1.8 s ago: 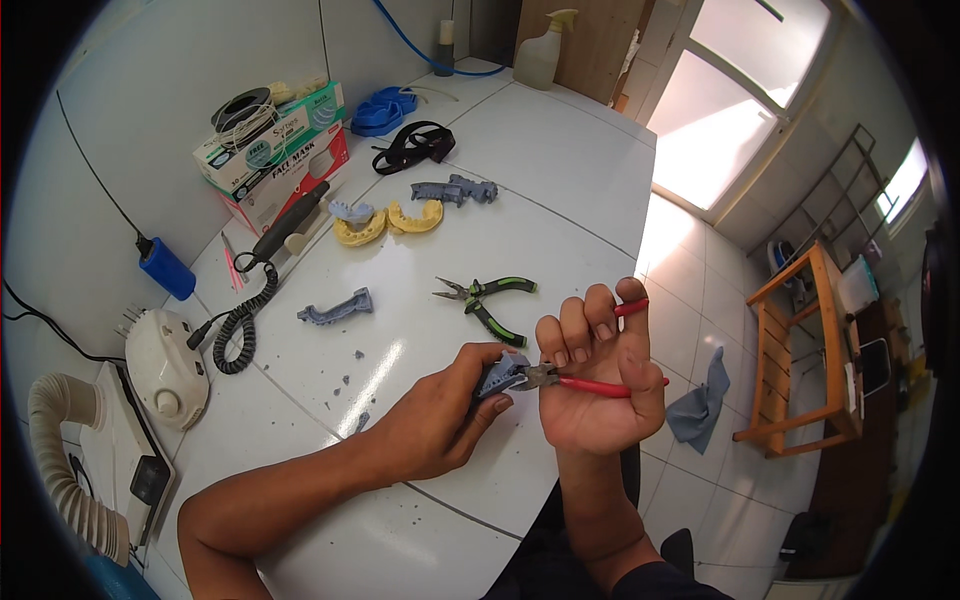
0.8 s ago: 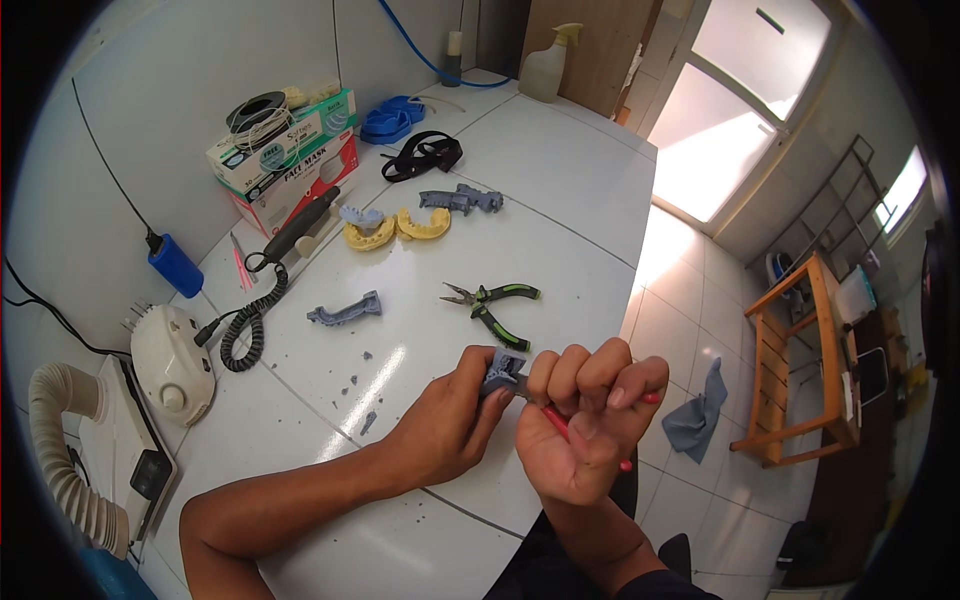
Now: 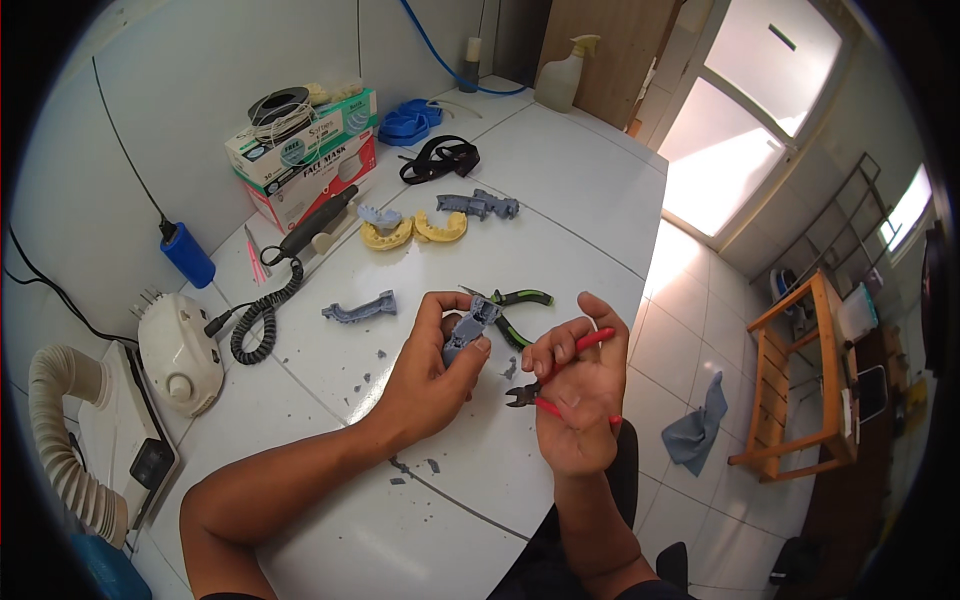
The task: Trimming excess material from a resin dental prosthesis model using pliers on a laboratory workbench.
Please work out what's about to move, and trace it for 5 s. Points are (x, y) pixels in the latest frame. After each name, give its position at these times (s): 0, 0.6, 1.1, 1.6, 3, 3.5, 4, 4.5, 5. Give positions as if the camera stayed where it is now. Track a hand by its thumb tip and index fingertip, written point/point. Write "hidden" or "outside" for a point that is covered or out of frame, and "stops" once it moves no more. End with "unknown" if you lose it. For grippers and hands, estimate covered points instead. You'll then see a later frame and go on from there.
blue-gray resin dental model: (470, 327) (505, 367) (509, 369) (516, 379) (480, 334) (484, 338) (490, 341) (492, 341) (497, 347)
red-handled cutting pliers: (550, 381) (601, 367) (595, 374) (601, 380) (558, 240) (547, 240) stops
green and black needle-nose pliers: (506, 306) (506, 306) (506, 306) (506, 306) (506, 306) (506, 306) (511, 304) (564, 336) (553, 340)
left hand: (490, 342)/(473, 311) (519, 383)/(511, 368) (519, 388)/(511, 367) (516, 398)/(517, 367) (496, 348)/(488, 331) (499, 353)/(489, 331) (505, 355)/(492, 332) (512, 361)/(492, 337) (517, 367)/(492, 341)
right hand: (571, 405)/(592, 299) (664, 370)/(677, 286) (629, 376)/(664, 298) (657, 397)/(684, 318) (514, 273)/(539, 198) (515, 265)/(523, 228) (519, 323)/(515, 288) (571, 357)/(571, 314) (565, 358)/(564, 313)

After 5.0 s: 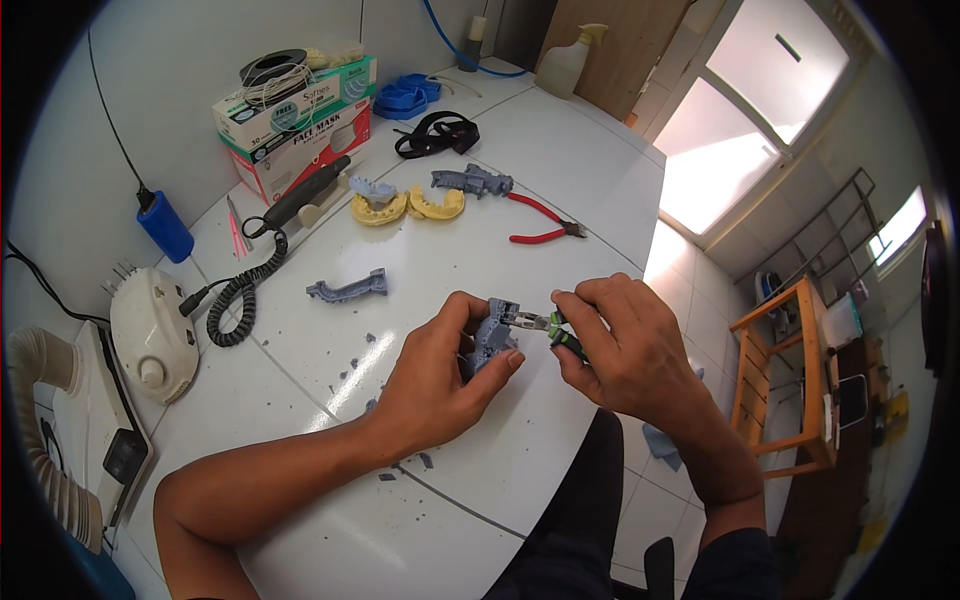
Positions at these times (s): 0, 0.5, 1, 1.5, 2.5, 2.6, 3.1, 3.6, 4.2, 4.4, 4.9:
blue-gray resin dental model: (492, 333) (491, 336) (494, 338) (492, 331) (494, 339) (495, 339) (490, 343) (488, 346) (476, 327) (482, 325) (461, 299)
green and black needle-nose pliers: (559, 328) (553, 332) (555, 337) (584, 323) (564, 336) (564, 338) (553, 344) (559, 349) (585, 332) (572, 337) (582, 325)
left hand: (514, 355)/(487, 327) (518, 366)/(492, 334) (518, 365)/(498, 337) (512, 358)/(499, 332) (515, 369)/(486, 336) (517, 372)/(487, 336) (507, 366)/(484, 334) (505, 368)/(487, 337) (495, 349)/(485, 318) (488, 340)/(487, 302) (442, 326)/(471, 281)
right hand: (564, 347)/(566, 300) (556, 355)/(558, 301) (556, 355)/(558, 305) (581, 347)/(567, 314) (564, 359)/(567, 303) (564, 360)/(568, 304) (565, 361)/(570, 318) (562, 365)/(568, 330) (579, 354)/(573, 318) (566, 354)/(566, 310) (567, 344)/(578, 298)

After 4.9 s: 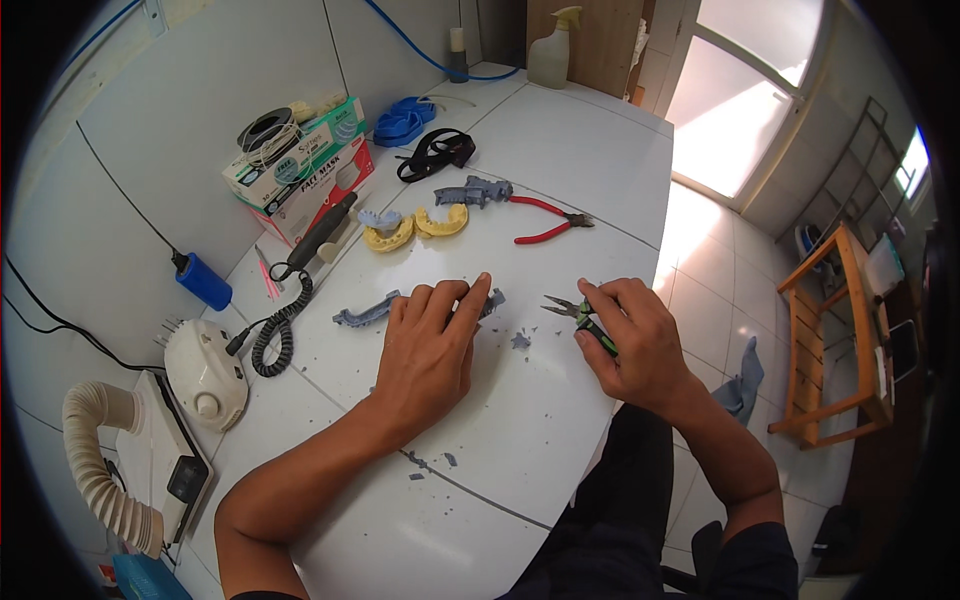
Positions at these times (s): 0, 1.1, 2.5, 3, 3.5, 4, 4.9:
blue-gray resin dental model: (477, 307) (473, 310) (473, 322) (475, 323) (482, 331) (486, 335) (491, 340)
green and black needle-nose pliers: (586, 318) (574, 308) (551, 332) (549, 333) (555, 328) (554, 333) (558, 337)
left hand: (463, 335)/(483, 290) (476, 320)/(477, 291) (473, 333)/(485, 308) (475, 330)/(486, 310) (480, 337)/(494, 321) (480, 345)/(494, 330) (483, 351)/(497, 337)
right hand: (584, 337)/(588, 290) (566, 326)/(574, 281) (549, 351)/(544, 309) (547, 353)/(544, 308) (550, 349)/(547, 302) (557, 347)/(544, 307) (559, 354)/(548, 312)

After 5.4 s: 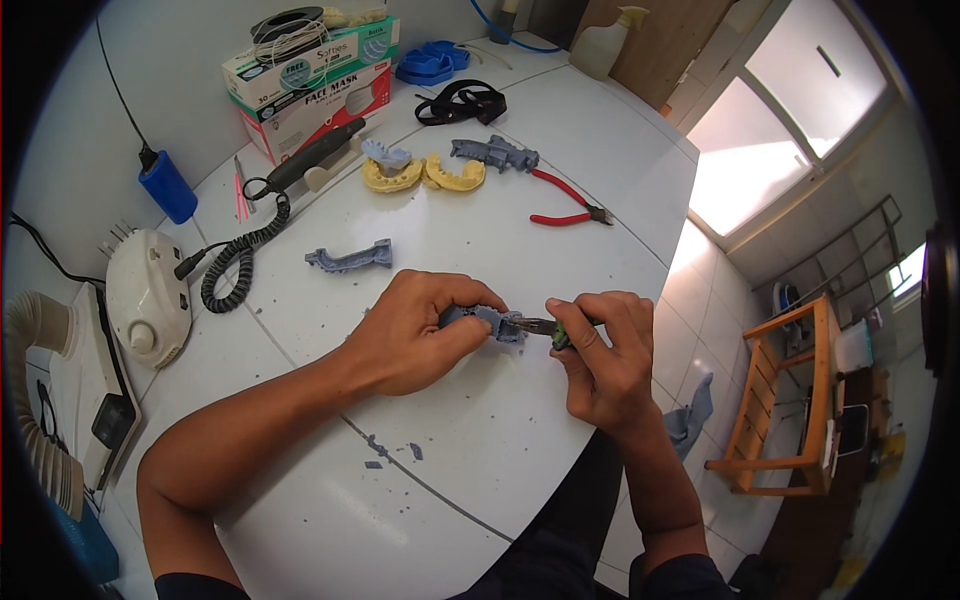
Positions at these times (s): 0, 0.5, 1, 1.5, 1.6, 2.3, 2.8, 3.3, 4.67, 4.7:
green and black needle-nose pliers: (561, 331) (570, 334) (564, 341) (562, 340) (564, 340) (566, 337) (561, 337) (564, 340) (582, 321) (591, 314)
right hand: (559, 349)/(555, 303) (562, 352)/(568, 303) (564, 355)/(558, 312) (559, 358)/(554, 313) (559, 358)/(554, 314) (560, 357)/(563, 306) (562, 356)/(555, 310) (565, 358)/(558, 314) (567, 337)/(582, 288) (569, 335)/(585, 286)

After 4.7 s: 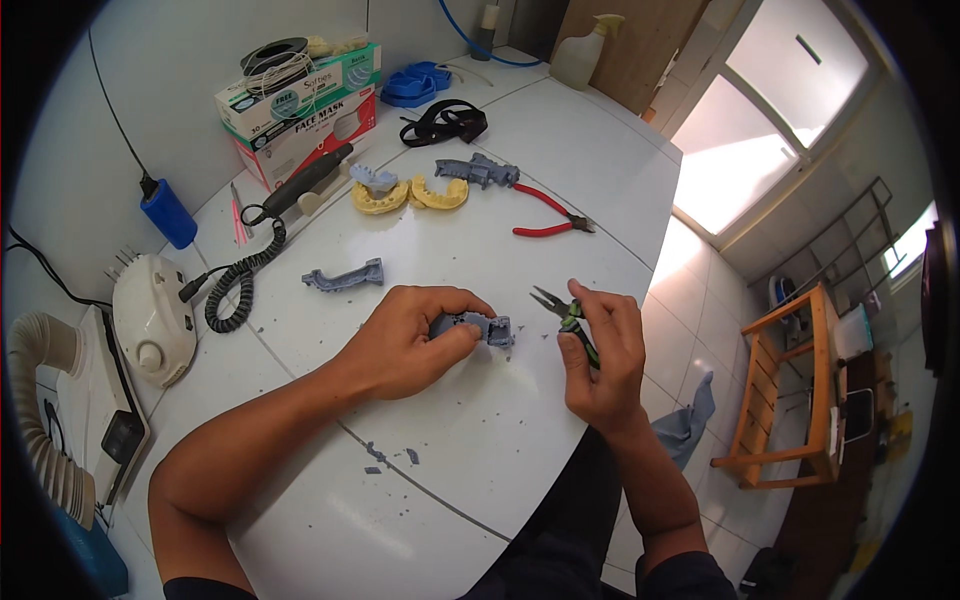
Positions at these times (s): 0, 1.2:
blue-gray resin dental model: (474, 325) (458, 281)
left hand: (471, 335)/(483, 323) (459, 296)/(478, 263)
right hand: (555, 340)/(567, 292) (538, 235)/(530, 208)

